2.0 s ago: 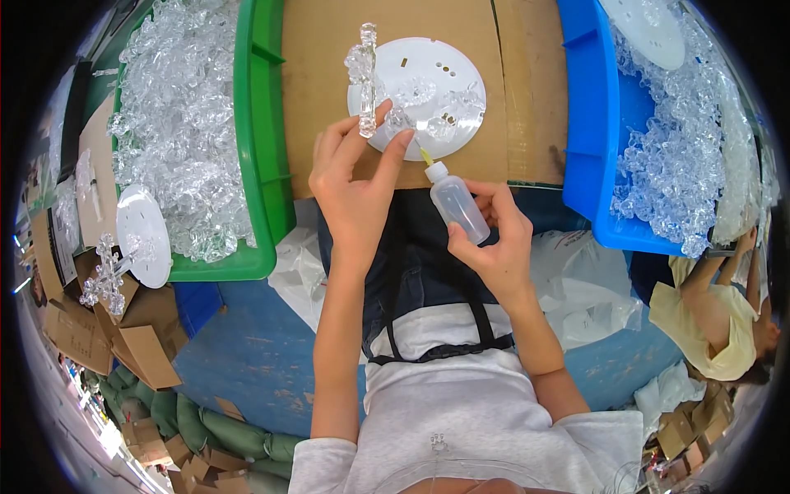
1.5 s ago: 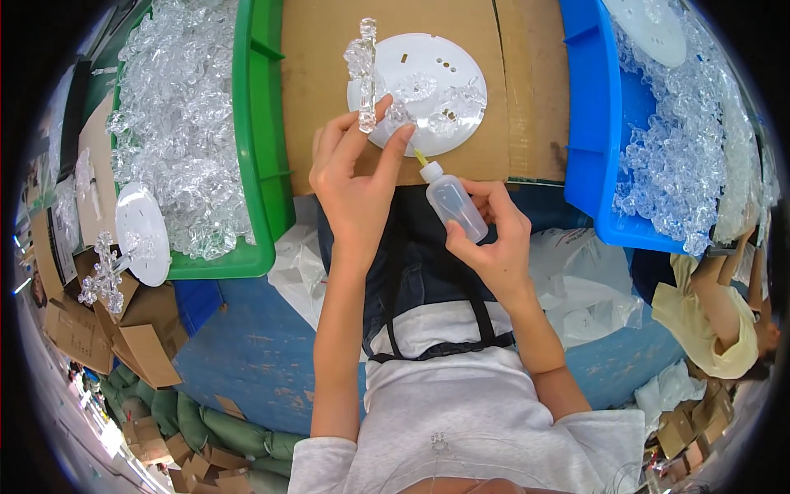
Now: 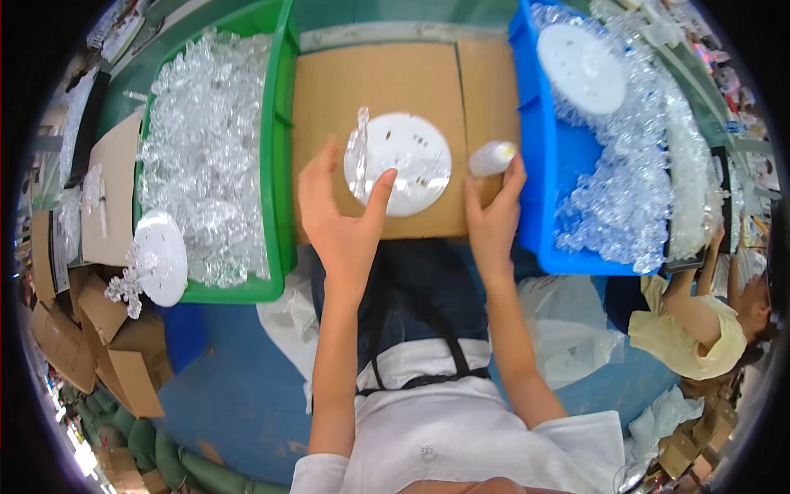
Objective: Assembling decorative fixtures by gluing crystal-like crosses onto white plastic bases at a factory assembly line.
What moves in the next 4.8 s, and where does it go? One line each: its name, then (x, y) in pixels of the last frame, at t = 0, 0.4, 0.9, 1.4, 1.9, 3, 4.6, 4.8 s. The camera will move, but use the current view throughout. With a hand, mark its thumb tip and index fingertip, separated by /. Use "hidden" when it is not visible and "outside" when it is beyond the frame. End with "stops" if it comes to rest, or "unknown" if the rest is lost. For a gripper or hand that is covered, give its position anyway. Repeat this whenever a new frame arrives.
white round base with crystal cross: (399, 164) (411, 70) outside outside outside outside hidden hidden
white round base with crystal cross: (581, 68) (581, 68) (581, 68) (433, 42) (350, 131) stops
clear crystal figurine: hidden hidden hidden hidden hidden (411, 149) (369, 157) (373, 148)
left hand: (378, 170)/(345, 152) (384, 36)/(376, 30) (401, 13)/outside (384, 288)/(386, 271) (393, 253)/(393, 238) (365, 172)/(362, 146) (394, 213)/(383, 180) (398, 206)/(386, 171)
right hand: (468, 179)/(511, 152) (480, 299)/(498, 256) (647, 164)/(678, 137) outside (263, 112)/(243, 104) (415, 155)/(410, 127) (366, 159)/(377, 136) (368, 158)/(376, 131)

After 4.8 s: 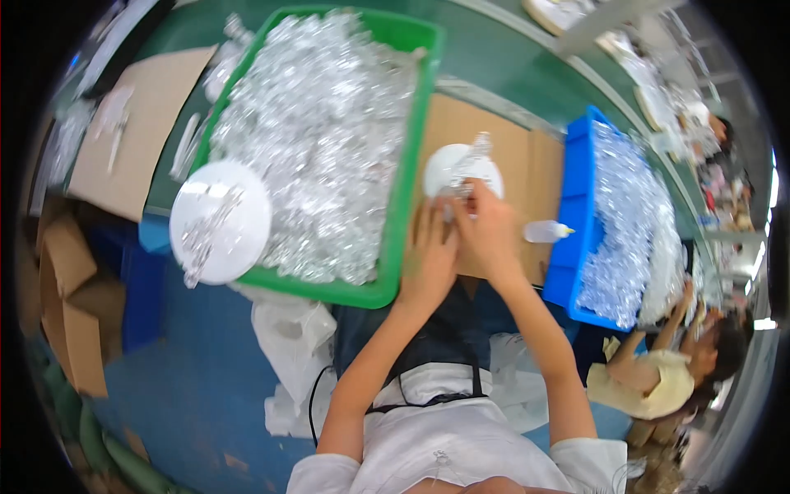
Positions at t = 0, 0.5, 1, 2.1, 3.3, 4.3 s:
small glue bottle with yellow nozzle: (543, 231) (543, 231) (543, 231) (543, 231) (496, 260) (511, 274)
white round base with crystal cross: (463, 178) (463, 178) (463, 178) (463, 178) hidden (484, 192)
clear crystal figurine: (458, 194) (453, 188) (453, 188) (453, 188) hidden (476, 192)
small clear crystal ornament: hidden hidden (602, 231) (476, 200) hidden (499, 203)
left hand: (453, 247)/(455, 216) (443, 244)/(440, 219) (441, 246)/(437, 220) (446, 250)/(452, 214) unknown
right hand: (450, 201)/(462, 181) (613, 203)/(617, 191) (607, 236)/(611, 220) (480, 208)/(476, 196) (484, 269)/(500, 255) (499, 281)/(510, 267)

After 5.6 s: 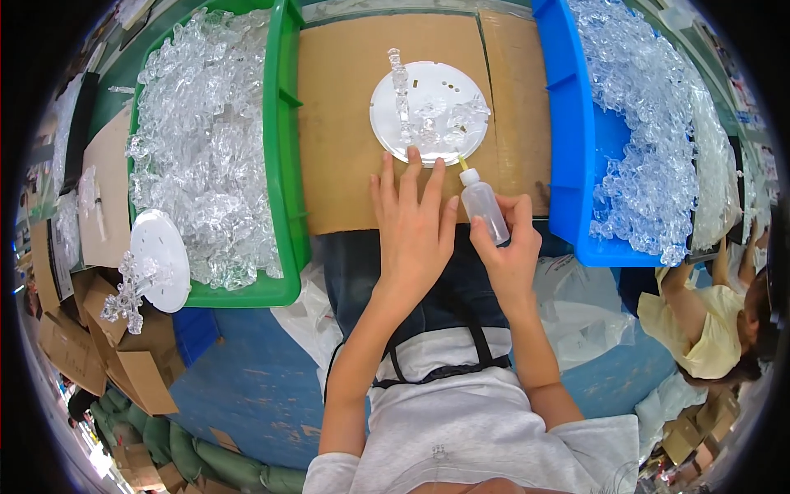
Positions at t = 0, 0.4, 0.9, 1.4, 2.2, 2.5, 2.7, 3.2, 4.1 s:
small glue bottle with yellow nozzle: (484, 210) (483, 208) (489, 216) (476, 209) (474, 206) (474, 208) (495, 212) (531, 144) (525, 136)
left hand: (449, 200)/(440, 160) (451, 203)/(441, 161) (419, 190)/(413, 158) (417, 150)/(407, 118) (424, 146)/(406, 119) (425, 147)/(407, 121) (429, 150)/(414, 121) (412, 147)/(367, 111) (411, 211)/(405, 188)
right hand: (473, 219)/(493, 203) (474, 218)/(493, 204) (481, 220)/(495, 207) (467, 218)/(479, 202) (467, 218)/(478, 201) (467, 220)/(478, 202) (483, 224)/(499, 199) (504, 153)/(542, 130) (437, 144)/(442, 120)

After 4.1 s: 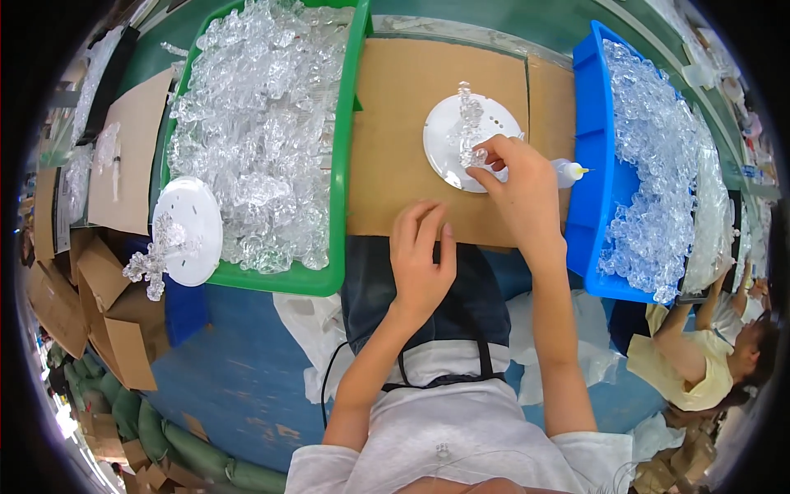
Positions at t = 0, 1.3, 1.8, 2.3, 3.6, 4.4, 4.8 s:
white round base with crystal cross: (473, 142) (482, 54) outside outside outside hidden hidden
white round base with crystal cross: (188, 231) (188, 231) (184, 232) (449, 234) (472, 145) (457, 139) (443, 150)
clear crystal figurine: hidden hidden hidden hidden (607, 140) (505, 150) (455, 141)
left hand: (444, 227)/(443, 205) (448, 289)/(456, 275) (197, 246)/(171, 239) (485, 266)/(487, 249) (451, 134)/(433, 107) (430, 131)/(421, 104) (443, 198)/(435, 171)
right hand: (477, 171)/(485, 150) (507, 12)/(502, 9) outside (383, 38)/(354, 33) (626, 133)/(605, 110) (507, 166)/(503, 141) (461, 156)/(454, 127)

